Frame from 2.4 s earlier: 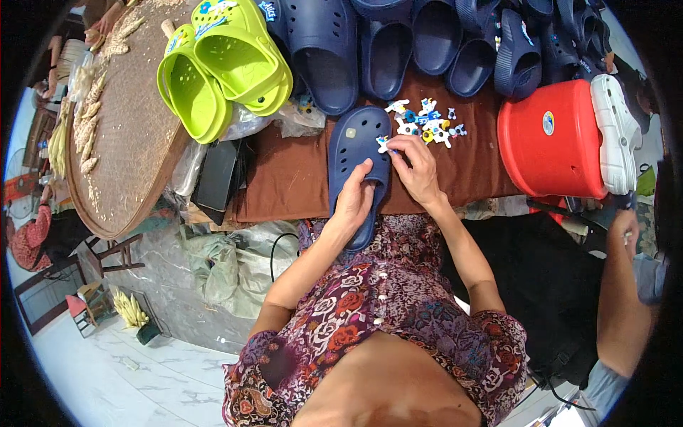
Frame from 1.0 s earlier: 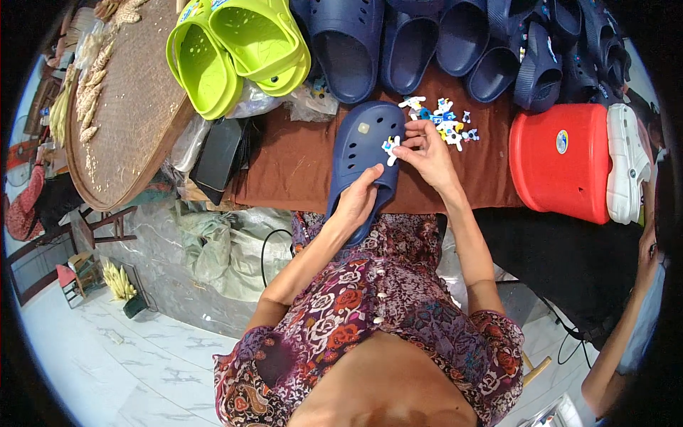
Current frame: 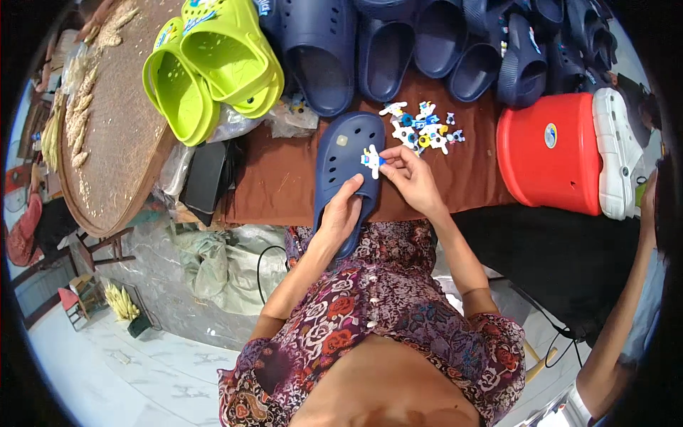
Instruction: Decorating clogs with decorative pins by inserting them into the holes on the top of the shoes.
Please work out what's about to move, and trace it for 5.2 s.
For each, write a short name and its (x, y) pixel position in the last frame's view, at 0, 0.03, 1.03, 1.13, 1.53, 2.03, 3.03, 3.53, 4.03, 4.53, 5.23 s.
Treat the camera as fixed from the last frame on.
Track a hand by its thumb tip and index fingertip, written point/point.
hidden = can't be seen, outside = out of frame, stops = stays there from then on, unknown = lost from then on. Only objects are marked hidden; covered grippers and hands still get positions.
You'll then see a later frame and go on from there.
white and blue puppy pin: (372, 160) (373, 160) (371, 165) (370, 164) (372, 165) (377, 169) (376, 180) (373, 184) (370, 177) stops
small pale blue figure pin: (457, 136) (457, 136) (459, 140) (458, 139) (402, 144) (381, 136) (382, 153) (380, 158) (373, 150) stops
small pale blue figure pin: (450, 118) (450, 118) (450, 118) (450, 118) (450, 118) (450, 118) (450, 118) (450, 118) (450, 118) (443, 117) (422, 120)
left hand: (360, 177)/(364, 166) (360, 177)/(364, 166) (355, 177)/(358, 165) (354, 177)/(359, 166) (357, 180)/(361, 168) (361, 184)/(365, 173) (360, 194)/(361, 177) (359, 200)/(360, 180) (351, 188)/(357, 173) (339, 215)/(346, 208) (338, 178)/(339, 163)
right hand: (382, 165)/(382, 155) (382, 168)/(382, 156) (457, 142)/(463, 136) (456, 143)/(463, 139) (400, 145)/(407, 141) (384, 147)/(389, 140) (387, 159)/(385, 147) (380, 160)/(381, 128) (378, 151)/(381, 125) (441, 121)/(443, 114) (424, 122)/(426, 118)

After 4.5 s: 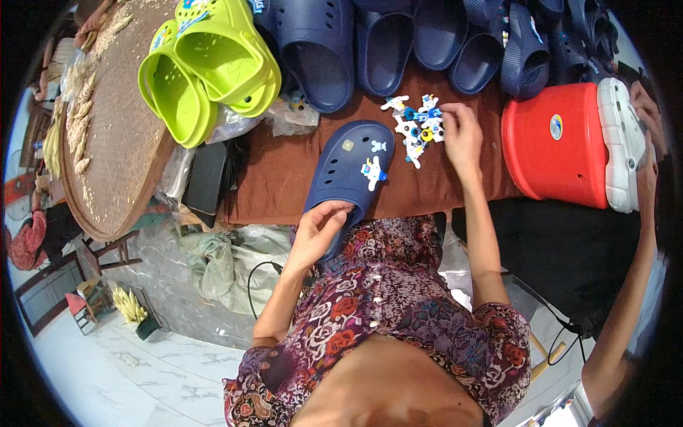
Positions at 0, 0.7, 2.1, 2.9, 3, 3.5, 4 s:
small pale blue figure pin: (444, 111) (423, 115) (363, 142) stops
left hand: (341, 214)/(348, 207) (339, 177)/(339, 162) (354, 147)/(355, 136) stops
right hand: (442, 115)/(444, 108) (425, 117)/(427, 113) (369, 139)/(373, 122) (368, 137)/(370, 123) (366, 138)/(368, 121) (364, 139)/(359, 118) (367, 133)/(364, 118)

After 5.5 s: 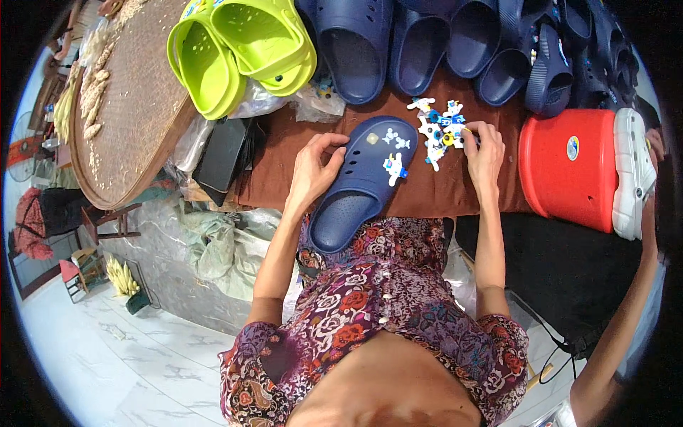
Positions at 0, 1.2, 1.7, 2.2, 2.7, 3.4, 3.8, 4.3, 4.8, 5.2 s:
navy blue clog: (365, 179) (359, 181) (360, 181) (358, 178) (358, 178) (357, 181) (355, 173) (360, 167) stops
yellow ring pin: (465, 130) (358, 156) (358, 153) (358, 153) (360, 157) (366, 157) (364, 148) (365, 139) stops
left hand: (343, 150)/(345, 140) (353, 190)/(352, 150) (344, 184)/(344, 152) (349, 179)/(363, 166) (358, 178)/(367, 162) (359, 183)/(369, 168) (357, 172)/(366, 157) (341, 170)/(356, 160) stops
right hand: (467, 132)/(470, 126) (372, 160)/(364, 152) (365, 155)/(364, 148) (368, 159)/(365, 148) (366, 164)/(369, 155) (370, 162)/(368, 149) (369, 152)/(367, 142) (396, 127)/(393, 118) (457, 113)/(458, 102) (448, 115)/(450, 103)

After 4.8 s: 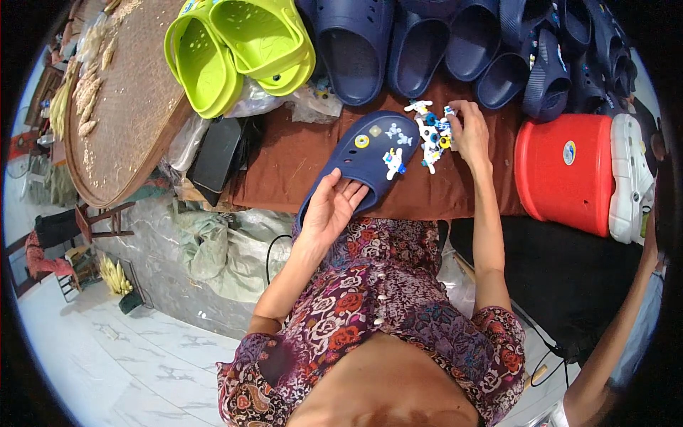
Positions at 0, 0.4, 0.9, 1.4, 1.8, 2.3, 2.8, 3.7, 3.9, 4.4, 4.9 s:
white and blue puppy pin: (394, 163) (392, 164) (394, 163) hidden hidden hidden hidden hidden hidden (399, 180) (401, 177)
blue flower pin: hidden (444, 115) (413, 122) (348, 155) (356, 154) stops
left hand: (335, 171)/(347, 164) (332, 172)/(347, 164) (343, 165)/(353, 157) (344, 159)/(356, 154) (352, 157)/(356, 153) (349, 161)/(352, 155) (351, 156)/(356, 151) (345, 154)/(356, 153) (343, 155)/(355, 153) (350, 160)/(357, 156) (354, 162)/(357, 154)
right hand: (452, 115)/(454, 104) (444, 118)/(446, 106) (417, 128)/(421, 122) (366, 165)/(357, 155) (370, 161)/(363, 150) (365, 165)/(360, 155) (364, 159)/(361, 152) (368, 163)/(368, 149) (367, 157)/(362, 143) stops

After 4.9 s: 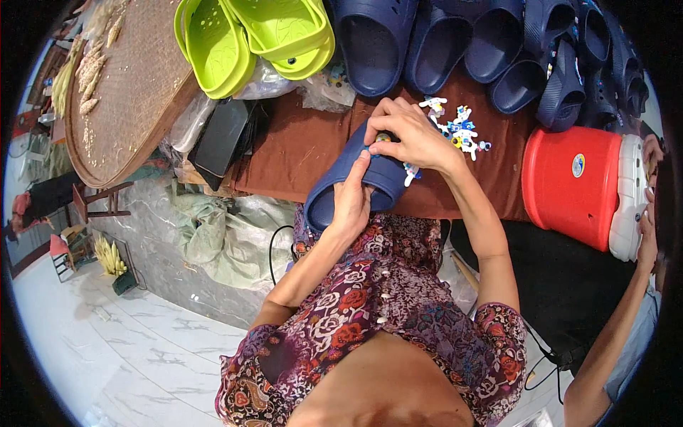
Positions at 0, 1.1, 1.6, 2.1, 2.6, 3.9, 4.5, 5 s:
navy blue clog: (365, 169) (367, 167) (365, 168) (370, 164) (376, 158) (373, 164) stops
small pale blue figure pin: hidden hidden hidden hidden (421, 141) hidden hidden (429, 154)
small lettered pin: hidden hidden hidden hidden (463, 145) (371, 167) stops
left hand: (365, 154)/(367, 146) (366, 151)/(370, 145) (370, 153)/(370, 144) (353, 150)/(370, 142) (347, 155)/(360, 149) (361, 179)/(365, 182) (366, 162)/(372, 160) (367, 163)/(369, 158)
right hand: (375, 152)/(374, 138) (392, 148)/(387, 129) (382, 156)/(377, 141) (419, 139)/(417, 126) (464, 150)/(464, 144) (379, 167)/(380, 159) (379, 164)/(381, 160) (381, 173)/(381, 166)

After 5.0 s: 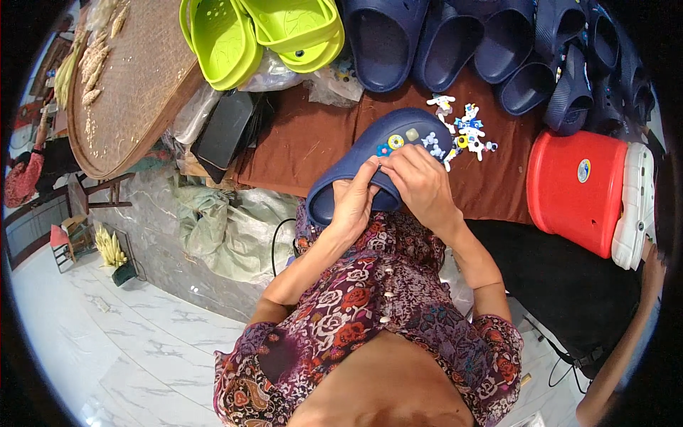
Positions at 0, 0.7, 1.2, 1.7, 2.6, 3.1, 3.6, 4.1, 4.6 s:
navy blue clog: (379, 162) (378, 162) (383, 160) (371, 166) (394, 150) (434, 85) (543, 19) outside outside
white and blue puppy pin: hidden hidden (419, 170) (416, 179) (426, 164) (470, 91) hidden hidden hidden
small pale blue figure pin: (437, 152) (437, 151) (435, 149) (438, 144) (444, 136) (478, 52) hidden hidden hidden
small pale blue figure pin: (430, 140) (431, 140) (428, 136) (429, 131) (432, 122) (459, 40) hidden hidden hidden
yellow ring pin: (396, 141) (396, 141) (393, 137) (394, 142) (392, 131) (416, 63) outside hidden hidden
blue flower pin: (383, 151) (384, 150) (380, 146) (382, 150) (378, 142) (405, 81) outside hidden hidden
small lettered pin: (380, 162) (380, 160) (377, 156) (378, 160) (374, 154) (403, 97) outside hidden hidden
left hand: (373, 159)/(376, 154) (374, 158)/(376, 155) (370, 149)/(379, 145) (381, 157)/(379, 150) (360, 146)/(381, 139) (383, 100)/(420, 93) (408, 76)/(418, 65) (422, 29)/(427, 19) outside/(444, 8)
right hand: (387, 169)/(388, 162) (391, 177)/(385, 159) (448, 162)/(447, 150) (401, 149)/(399, 135) (415, 197)/(431, 181) (391, 180)/(419, 144) (556, 79)/(549, 58) outside (540, 6)/(550, 14)

